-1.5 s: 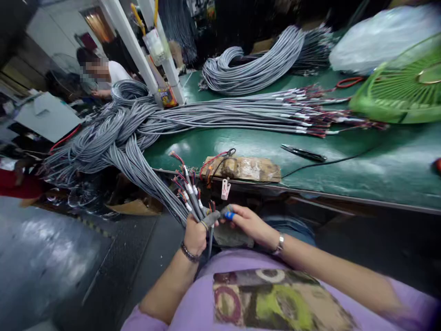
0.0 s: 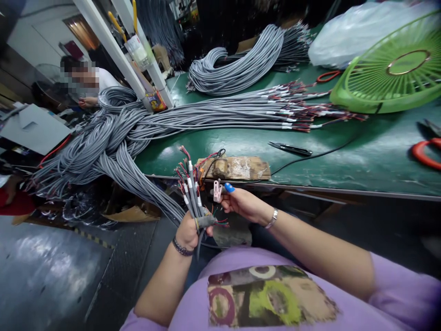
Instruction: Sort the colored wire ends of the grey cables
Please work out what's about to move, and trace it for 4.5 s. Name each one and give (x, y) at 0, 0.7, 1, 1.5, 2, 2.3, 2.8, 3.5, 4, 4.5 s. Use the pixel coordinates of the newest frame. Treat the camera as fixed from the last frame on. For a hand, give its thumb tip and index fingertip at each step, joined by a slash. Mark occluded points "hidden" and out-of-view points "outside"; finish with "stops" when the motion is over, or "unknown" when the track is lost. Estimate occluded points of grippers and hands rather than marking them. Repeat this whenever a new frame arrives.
bundle of grey cables with colored wire ends: (195, 204) (205, 197) (206, 197) (197, 204) (200, 202) (197, 204) (196, 205) (196, 203) (194, 209) (204, 212)
left hand: (213, 218)/(210, 221) (223, 212)/(219, 214) (223, 212)/(219, 211) (220, 213)/(217, 225) (222, 210)/(217, 218) (220, 214)/(216, 225) (218, 208)/(217, 221) (217, 209)/(217, 217) (217, 213)/(216, 226) (225, 223)/(225, 231)
right hand: (223, 186)/(218, 197) (221, 180)/(217, 192) (223, 178)/(217, 192) (220, 183)/(218, 193) (218, 180)/(213, 187) (222, 179)/(213, 189) (220, 180)/(213, 190) (220, 177)/(214, 188) (226, 183)/(216, 196) (215, 216)/(221, 218)

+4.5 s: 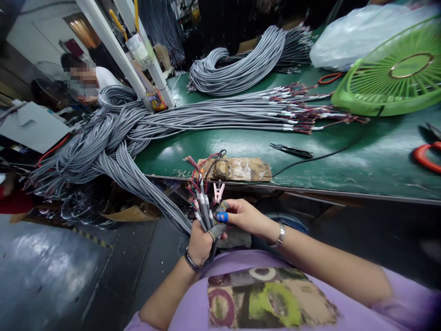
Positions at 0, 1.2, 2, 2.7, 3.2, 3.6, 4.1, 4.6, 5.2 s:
bundle of grey cables with colored wire ends: (205, 213) (200, 204) (196, 208) (193, 213) (187, 209) (189, 207) (191, 210) (196, 215) (197, 214)
left hand: (226, 224)/(225, 232) (222, 211)/(220, 222) (219, 211)/(218, 224) (217, 216)/(217, 227) (210, 206)/(211, 216) (210, 206)/(213, 216) (213, 209)/(214, 220) (217, 218)/(219, 228) (220, 220)/(217, 226)
right hand: (216, 218)/(221, 219) (220, 182)/(214, 190) (224, 184)/(216, 194) (228, 185)/(219, 198) (222, 183)/(220, 194) (220, 179)/(215, 190) (224, 179)/(215, 191) (215, 215)/(220, 218) (214, 218)/(216, 221)

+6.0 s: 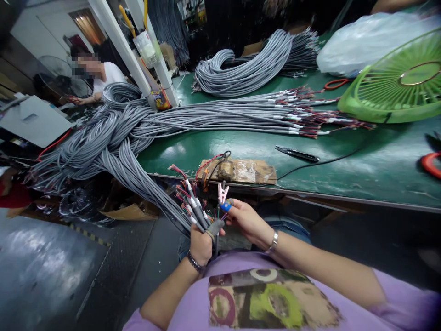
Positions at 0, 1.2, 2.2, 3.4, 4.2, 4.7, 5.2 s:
bundle of grey cables with colored wire ends: (198, 215) (188, 214) (190, 215) (191, 211) (203, 205) (197, 211) (201, 207)
left hand: (220, 220)/(221, 230) (210, 214)/(211, 222) (211, 215)/(213, 223) (216, 215)/(214, 221) (226, 213)/(223, 225) (223, 216)/(221, 225) (224, 211)/(223, 222)
right hand: (220, 205)/(226, 210) (219, 219)/(226, 223) (218, 215)/(221, 216) (231, 188)/(226, 198) (225, 180)/(219, 189) stops

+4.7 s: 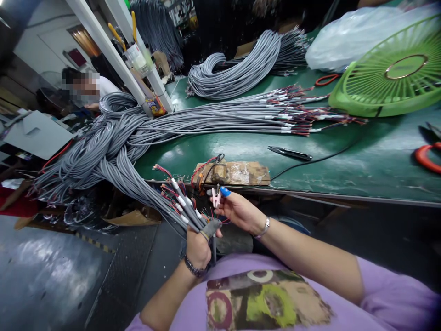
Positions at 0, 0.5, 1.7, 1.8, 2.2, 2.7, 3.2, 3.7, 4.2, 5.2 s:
bundle of grey cables with colored wire ends: (192, 216) (196, 212) (192, 213) (191, 216) (209, 218) (189, 216) (192, 210) (193, 209) (192, 217) (194, 217)
left hand: (218, 220)/(217, 230) (219, 215)/(218, 226) (215, 216)/(216, 228) (215, 218)/(216, 230) (229, 231)/(227, 238) (212, 219)/(215, 226) (214, 211)/(217, 220) (216, 215)/(218, 224) (216, 220)/(218, 228) (217, 222)/(219, 231)
right hand: (219, 188)/(213, 194) (217, 185)/(212, 193) (221, 187)/(214, 197) (221, 191)/(214, 205) (215, 223)/(219, 225) (224, 191)/(219, 205) (219, 182)/(213, 194) (223, 182)/(213, 194) (220, 221)/(220, 222) (212, 216)/(216, 220)

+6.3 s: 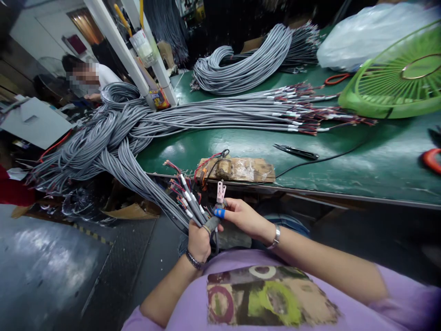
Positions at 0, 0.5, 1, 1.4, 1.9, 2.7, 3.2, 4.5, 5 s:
bundle of grey cables with colored wire ends: (196, 210) (192, 209) (199, 200) (202, 199) (195, 207) (195, 208) (195, 207) (188, 214) (194, 208)
left hand: (218, 215)/(219, 224) (216, 215)/(217, 224) (223, 214)/(220, 218) (225, 211)/(223, 218) (219, 217)/(219, 224) (219, 215)/(219, 225) (218, 210)/(220, 218) (216, 216)/(213, 214) (220, 213)/(219, 211)
right hand: (213, 213)/(219, 215) (225, 199)/(225, 206) (227, 183)/(221, 196) (222, 180)/(215, 187) (222, 182)/(216, 189) (227, 179)/(215, 190) (221, 182)/(216, 189) (221, 188)/(220, 196) (222, 180)/(215, 191)

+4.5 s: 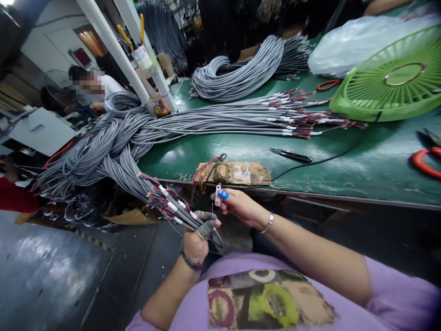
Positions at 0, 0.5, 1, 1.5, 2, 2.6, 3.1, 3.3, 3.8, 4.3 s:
bundle of grey cables with colored wire ends: (187, 218) (193, 212) (191, 217) (199, 217) (198, 224) (201, 218) (191, 216) (189, 215) (196, 216) (189, 216)
left hand: (214, 220)/(211, 218) (219, 216)/(217, 214) (217, 223)/(216, 219) (221, 227)/(217, 216) (216, 232)/(221, 234) (220, 225)/(221, 235) (213, 218)/(215, 228) (210, 217)/(212, 224) (217, 220)/(219, 235) (211, 216)/(214, 230)
right hand: (218, 192)/(219, 200) (219, 184)/(214, 195) (228, 187)/(223, 198) (216, 224)/(216, 223) (219, 233)/(222, 239) (220, 222)/(224, 224) (215, 220)/(224, 223) (217, 227)/(222, 231) (212, 217)/(219, 221) (213, 214)/(219, 219)

